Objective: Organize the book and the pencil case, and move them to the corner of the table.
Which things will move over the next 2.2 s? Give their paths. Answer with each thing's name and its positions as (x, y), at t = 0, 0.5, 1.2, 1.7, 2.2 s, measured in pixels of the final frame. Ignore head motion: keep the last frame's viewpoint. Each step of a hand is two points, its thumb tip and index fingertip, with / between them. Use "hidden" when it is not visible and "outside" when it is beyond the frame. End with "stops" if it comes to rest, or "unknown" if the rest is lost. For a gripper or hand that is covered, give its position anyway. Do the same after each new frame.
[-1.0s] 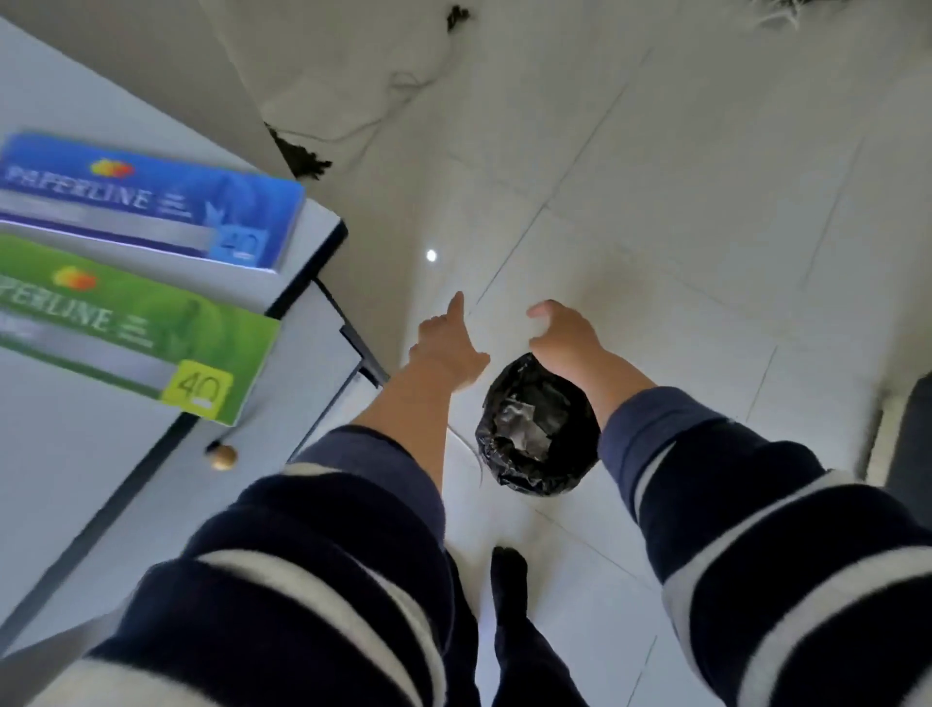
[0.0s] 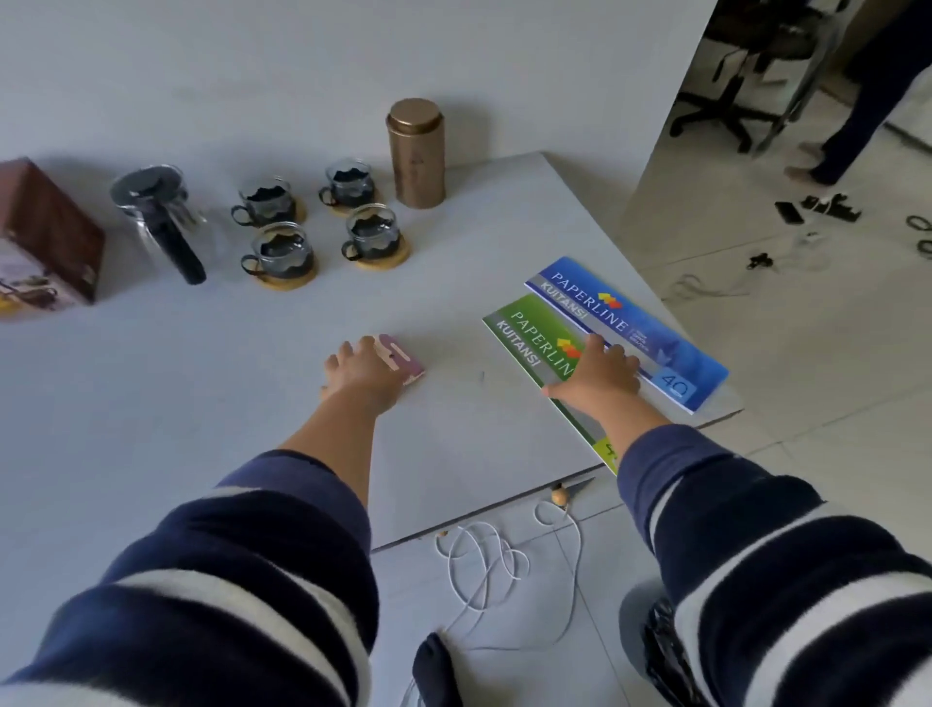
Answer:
green Paperline receipt book: (565, 376) (533, 389) (519, 294) (509, 240) (516, 233)
blue Paperline receipt book: (626, 329) (626, 329) (609, 322) (568, 251) (544, 207)
small purple and white box: (396, 360) (435, 332) (497, 240) (490, 189) (495, 186)
left hand: (404, 367)/(372, 347) (421, 306)/(431, 327) (480, 221)/(483, 234) (475, 174)/(476, 183) (483, 169)/(476, 181)
right hand: (543, 390)/(592, 343) (526, 369)/(555, 335) (586, 320)/(623, 285) (558, 220)/(561, 210) (537, 181)/(537, 171)

